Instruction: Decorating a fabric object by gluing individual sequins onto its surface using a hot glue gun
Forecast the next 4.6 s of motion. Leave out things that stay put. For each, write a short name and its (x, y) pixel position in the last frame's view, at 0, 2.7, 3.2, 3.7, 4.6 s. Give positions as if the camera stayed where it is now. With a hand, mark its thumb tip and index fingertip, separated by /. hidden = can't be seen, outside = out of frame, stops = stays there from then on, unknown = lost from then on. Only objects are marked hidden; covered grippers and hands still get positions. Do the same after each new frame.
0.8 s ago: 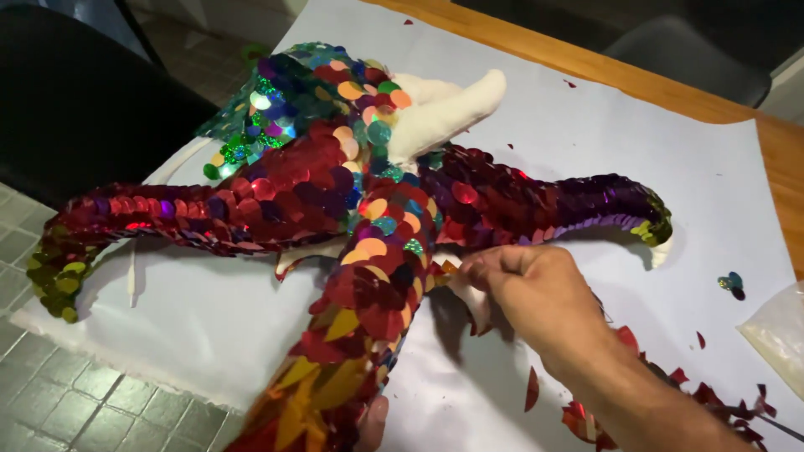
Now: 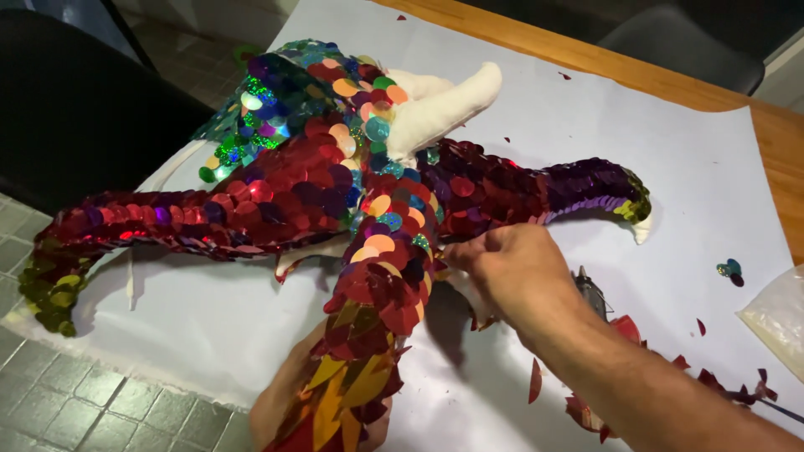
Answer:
black hot glue gun: (593, 301) (593, 301) (593, 301) (660, 347) (788, 359)
right hand: (460, 251)/(450, 266) (470, 291)/(456, 257) (658, 381)/(641, 333) (722, 393)/(656, 328) (741, 379)/(765, 345)

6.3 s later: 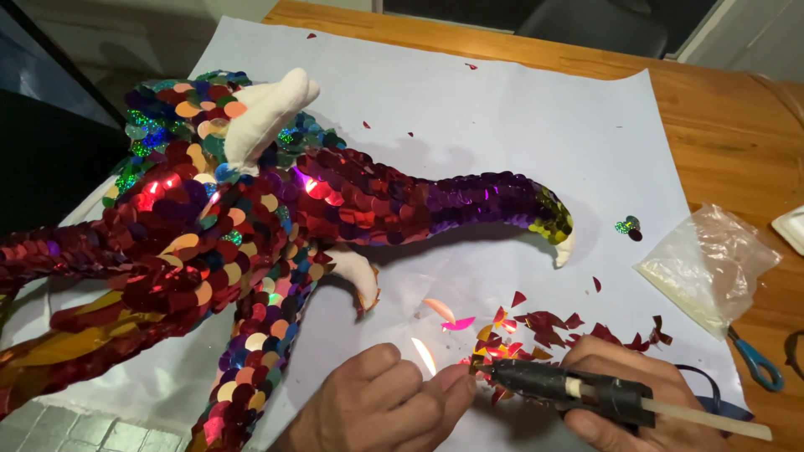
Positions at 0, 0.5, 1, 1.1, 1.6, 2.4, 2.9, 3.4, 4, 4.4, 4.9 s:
sequin-covered horned fabric headpiece: (245, 207) (245, 207) (245, 207) (245, 207) (245, 207) (245, 207) (245, 207) (245, 207) (259, 206) (264, 204) (266, 203)
black hot glue gun: (572, 387) (571, 379) (529, 299) (528, 300) (531, 292) stops
small gold sequin piece: (476, 364) (473, 363) (438, 337) (430, 331) (422, 335) (394, 357) (387, 349) (379, 287) (362, 257) (342, 244) hidden
left hand: (462, 369)/(476, 379) (457, 369)/(472, 375) (433, 351)/(422, 347) (418, 343)/(411, 342) (407, 343)/(398, 348) (391, 348)/(395, 339) (391, 351)/(389, 343) (380, 376)/(367, 330) (393, 315)/(370, 271) (372, 314)/(368, 273) (374, 314)/(372, 287)
right hand: (565, 413)/(560, 402) (562, 407)/(555, 389) (571, 335)/(544, 281) (581, 348)/(548, 269) (427, 360)/(425, 339) (387, 364)/(393, 358) (378, 351)/(384, 352) (390, 279)/(394, 297) (371, 250)/(374, 260) (361, 236)/(357, 243) (337, 234)/(340, 248)

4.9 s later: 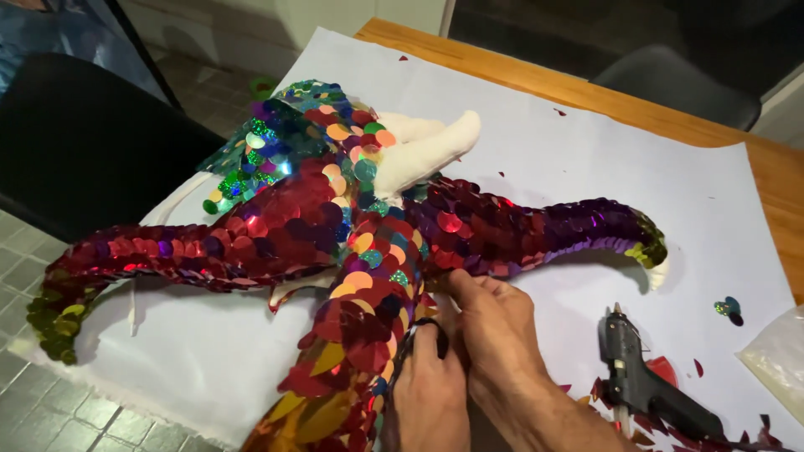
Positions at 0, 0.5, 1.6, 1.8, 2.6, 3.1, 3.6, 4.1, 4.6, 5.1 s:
left hand: (458, 358)/(458, 328) (456, 344)/(451, 327) (453, 370)/(464, 334) (452, 375)/(464, 329) (454, 375)/(465, 336) (451, 379)/(461, 336) (457, 379)/(467, 324) (454, 378)/(457, 338) stops
right hand: (449, 273)/(455, 290) (447, 274)/(456, 294) (448, 273)/(461, 298) (449, 271)/(450, 286) (441, 275)/(461, 299) (439, 273)/(452, 292) (444, 281)/(480, 294) (443, 277)/(463, 297) (448, 288)/(473, 312) (445, 286)/(470, 307)

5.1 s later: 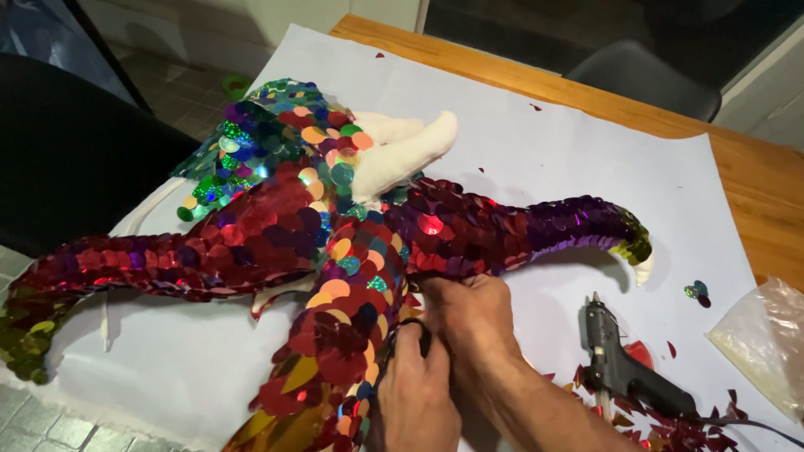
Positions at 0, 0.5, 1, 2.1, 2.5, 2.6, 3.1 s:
black hot glue gun: (612, 355) (612, 355) (612, 355) (612, 355) (626, 363) (619, 358) (671, 419)
left hand: (431, 374)/(436, 335) (431, 376)/(438, 334) (446, 370)/(447, 312) (471, 375)/(473, 321) (545, 440)/(551, 429) (551, 437)/(563, 420) (594, 437)/(596, 420)
right hand: (424, 287)/(449, 307) (422, 285)/(450, 308) (454, 301)/(432, 293) (550, 365)/(530, 336) (673, 429)/(667, 358) (686, 426)/(651, 349) outside/(690, 383)

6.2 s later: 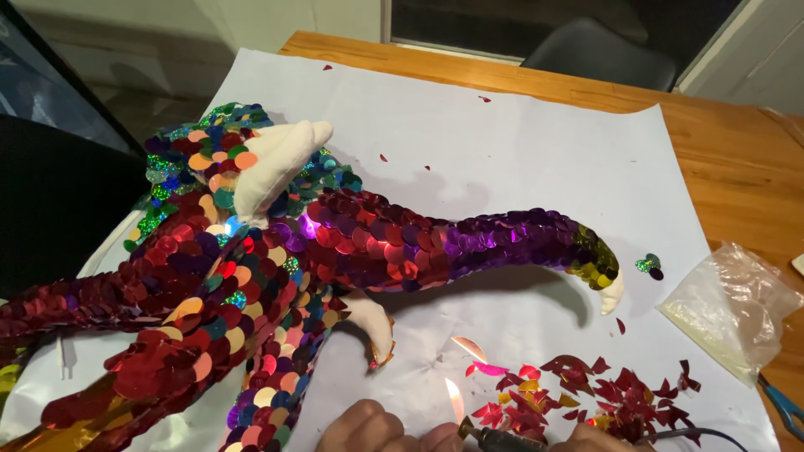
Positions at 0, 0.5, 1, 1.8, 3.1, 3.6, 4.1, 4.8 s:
sequin-covered horned fabric headpiece: (249, 257) (249, 257) (249, 257) (249, 257) (249, 257) (270, 256) stops
black hot glue gun: hidden hidden (586, 383) (569, 367) stops
small gold sequin piece: hidden hidden (458, 413) (429, 394) hidden (360, 310) (336, 293) (334, 295)

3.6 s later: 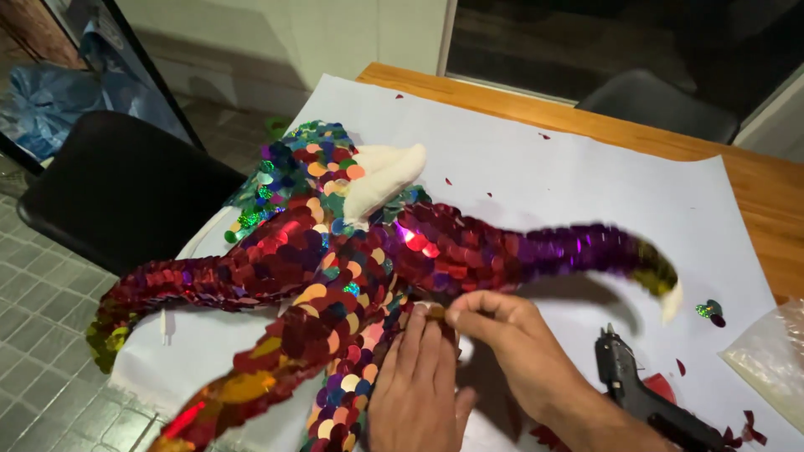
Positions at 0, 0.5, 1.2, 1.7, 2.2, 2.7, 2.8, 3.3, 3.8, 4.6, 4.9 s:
black hot glue gun: (628, 387) (628, 387) (628, 387) (628, 387) (628, 387) (628, 387) (628, 387) (628, 387) (628, 387) (645, 424) (721, 451)
small gold sequin piece: (436, 311) (412, 294) (409, 296) (404, 291) (410, 294) hidden hidden hidden hidden hidden hidden
left hand: (476, 398)/(446, 335) (435, 384)/(432, 336) (432, 384)/(431, 354) (417, 365)/(425, 335) (422, 373)/(432, 347) (411, 365)/(422, 328) (414, 354)/(426, 314) (440, 403)/(435, 331) (434, 409)/(440, 337) (508, 430)/(522, 421) (559, 429)/(567, 427)
right hand: (450, 318)/(446, 323) (431, 292)/(425, 296) (425, 296)/(434, 310) (412, 285)/(412, 303) (422, 283)/(414, 307) (438, 318)/(427, 308) (449, 322)/(433, 307) (446, 325)/(436, 295) (456, 332)/(445, 303) outside/(660, 409) outside/(704, 414)

